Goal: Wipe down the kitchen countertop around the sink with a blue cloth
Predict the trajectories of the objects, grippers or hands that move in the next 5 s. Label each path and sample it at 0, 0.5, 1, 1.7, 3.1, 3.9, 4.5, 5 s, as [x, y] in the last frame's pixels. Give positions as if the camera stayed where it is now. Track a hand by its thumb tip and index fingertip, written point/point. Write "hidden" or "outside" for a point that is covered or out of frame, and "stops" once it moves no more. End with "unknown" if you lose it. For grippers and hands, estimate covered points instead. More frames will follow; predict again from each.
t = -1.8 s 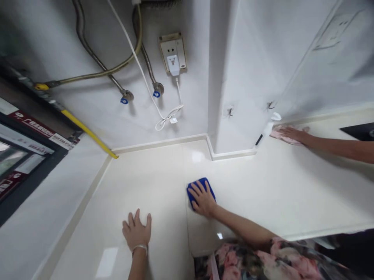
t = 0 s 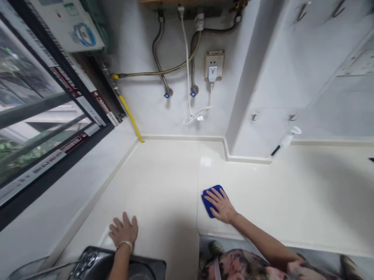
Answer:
blue cloth: [214, 201] [211, 164] [181, 148] [141, 155] [118, 196] [183, 203] [193, 209] [194, 207]
left hand: [132, 216]/[124, 216] [138, 220]/[122, 219] [138, 224]/[123, 222] [139, 228]/[123, 220] [145, 223]/[132, 218] [138, 222]/[126, 219] [156, 210]/[150, 205] [198, 204]/[196, 192]
right hand: [211, 209]/[203, 197] [205, 164]/[205, 158] [173, 147]/[178, 143] [131, 159]/[136, 151] [108, 209]/[107, 198] [181, 212]/[174, 200] [209, 216]/[205, 204] [211, 217]/[202, 204]

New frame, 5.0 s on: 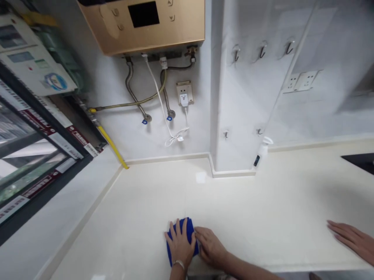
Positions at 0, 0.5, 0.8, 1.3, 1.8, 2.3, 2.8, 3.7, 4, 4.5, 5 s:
blue cloth: [183, 240] [181, 245] [132, 276] outside outside outside [132, 241] [193, 237] [199, 234] [269, 201] [226, 188]
left hand: [188, 235]/[185, 220] [182, 241]/[177, 229] [134, 266]/[122, 261] [131, 274]/[114, 270] outside [97, 257]/[77, 264] [153, 233]/[139, 227] [148, 258]/[138, 251] [146, 260]/[135, 254] [146, 260]/[135, 253] [144, 260]/[131, 256]
right hand: [203, 250]/[191, 234] [206, 247]/[196, 237] [207, 253]/[198, 241] [207, 254]/[200, 241] [212, 253]/[204, 240] [212, 254]/[204, 239] [203, 249]/[194, 239] [188, 246]/[182, 232] [192, 249]/[186, 233] [259, 199]/[261, 191] [215, 186]/[221, 179]

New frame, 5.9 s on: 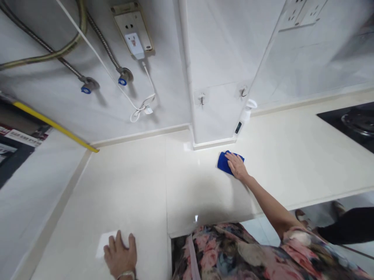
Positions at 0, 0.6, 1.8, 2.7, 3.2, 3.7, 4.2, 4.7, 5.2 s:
blue cloth: [230, 163] [229, 163] [227, 163] [225, 168] [243, 154] [210, 157] [197, 181] [222, 179] [231, 156]
left hand: [128, 235]/[117, 234] [128, 235]/[117, 234] [129, 235]/[118, 233] [130, 234]/[118, 232] [130, 235]/[118, 233] [130, 235]/[117, 234] [125, 237]/[115, 234] [118, 237]/[106, 240] [117, 237]/[106, 241]
right hand: [228, 161]/[224, 155] [228, 156]/[233, 152] [224, 176]/[220, 172] [219, 166]/[219, 157] [238, 149]/[242, 143] [203, 154]/[210, 148] [192, 186]/[186, 176] [220, 182]/[216, 170] [222, 152]/[230, 147]

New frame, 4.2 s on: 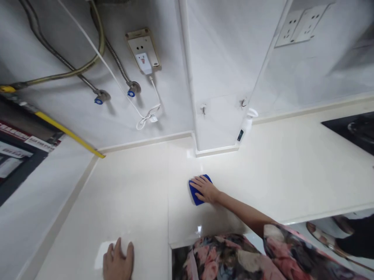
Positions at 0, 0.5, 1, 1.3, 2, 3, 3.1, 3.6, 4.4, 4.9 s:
blue cloth: [200, 189] [227, 187] [235, 164] [212, 165] [216, 167] [173, 233] [182, 234] [227, 218] [132, 274] [103, 258]
left hand: [127, 244]/[118, 240] [120, 243]/[109, 246] [120, 243]/[108, 247] [120, 243]/[108, 247] [118, 243]/[105, 248] [122, 246]/[107, 249] [122, 246]/[107, 249] [140, 258]/[130, 250] outside outside
right hand: [196, 194]/[190, 184] [224, 190]/[220, 178] [226, 160]/[234, 154] [203, 162]/[212, 156] [214, 171]/[212, 162] [172, 254]/[162, 235] [185, 256]/[171, 239] [227, 229]/[214, 215] outside [95, 279]/[90, 262]

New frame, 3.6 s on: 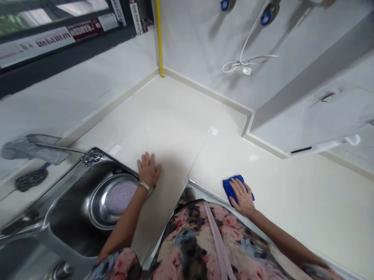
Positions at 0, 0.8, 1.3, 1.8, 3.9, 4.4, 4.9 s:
blue cloth: [237, 190] [152, 169] [134, 146] [116, 145] [290, 218] [276, 210] [306, 227]
left hand: [159, 165]/[152, 155] [144, 216]/[146, 204] [151, 213]/[154, 203] [154, 213]/[156, 203] unknown
right hand: [230, 195]/[228, 181] [145, 185]/[140, 172] [124, 154]/[124, 142] [110, 155]/[105, 143] [284, 217]/[289, 210] [266, 202]/[280, 201] [298, 222]/[307, 218]

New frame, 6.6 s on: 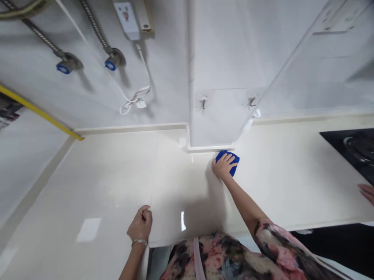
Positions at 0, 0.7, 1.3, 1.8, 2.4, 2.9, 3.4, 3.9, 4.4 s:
blue cloth: [227, 163] [186, 173] [186, 171] [175, 150] [179, 135] [178, 157] [175, 190] [156, 160] [151, 137]
left hand: [146, 211]/[147, 209] [154, 204]/[158, 200] [195, 176]/[187, 163] [179, 148]/[176, 142] [183, 131]/[183, 129] [182, 157]/[184, 151] [179, 194]/[180, 181] [160, 159]/[158, 153] [154, 134]/[150, 132]
right hand: [214, 159]/[224, 153] [191, 182]/[187, 172] [235, 209]/[233, 198] [236, 210]/[234, 199] [235, 211]/[234, 198] [236, 208]/[233, 197] [235, 209]/[233, 198] [237, 211]/[235, 199] [238, 213]/[236, 202]

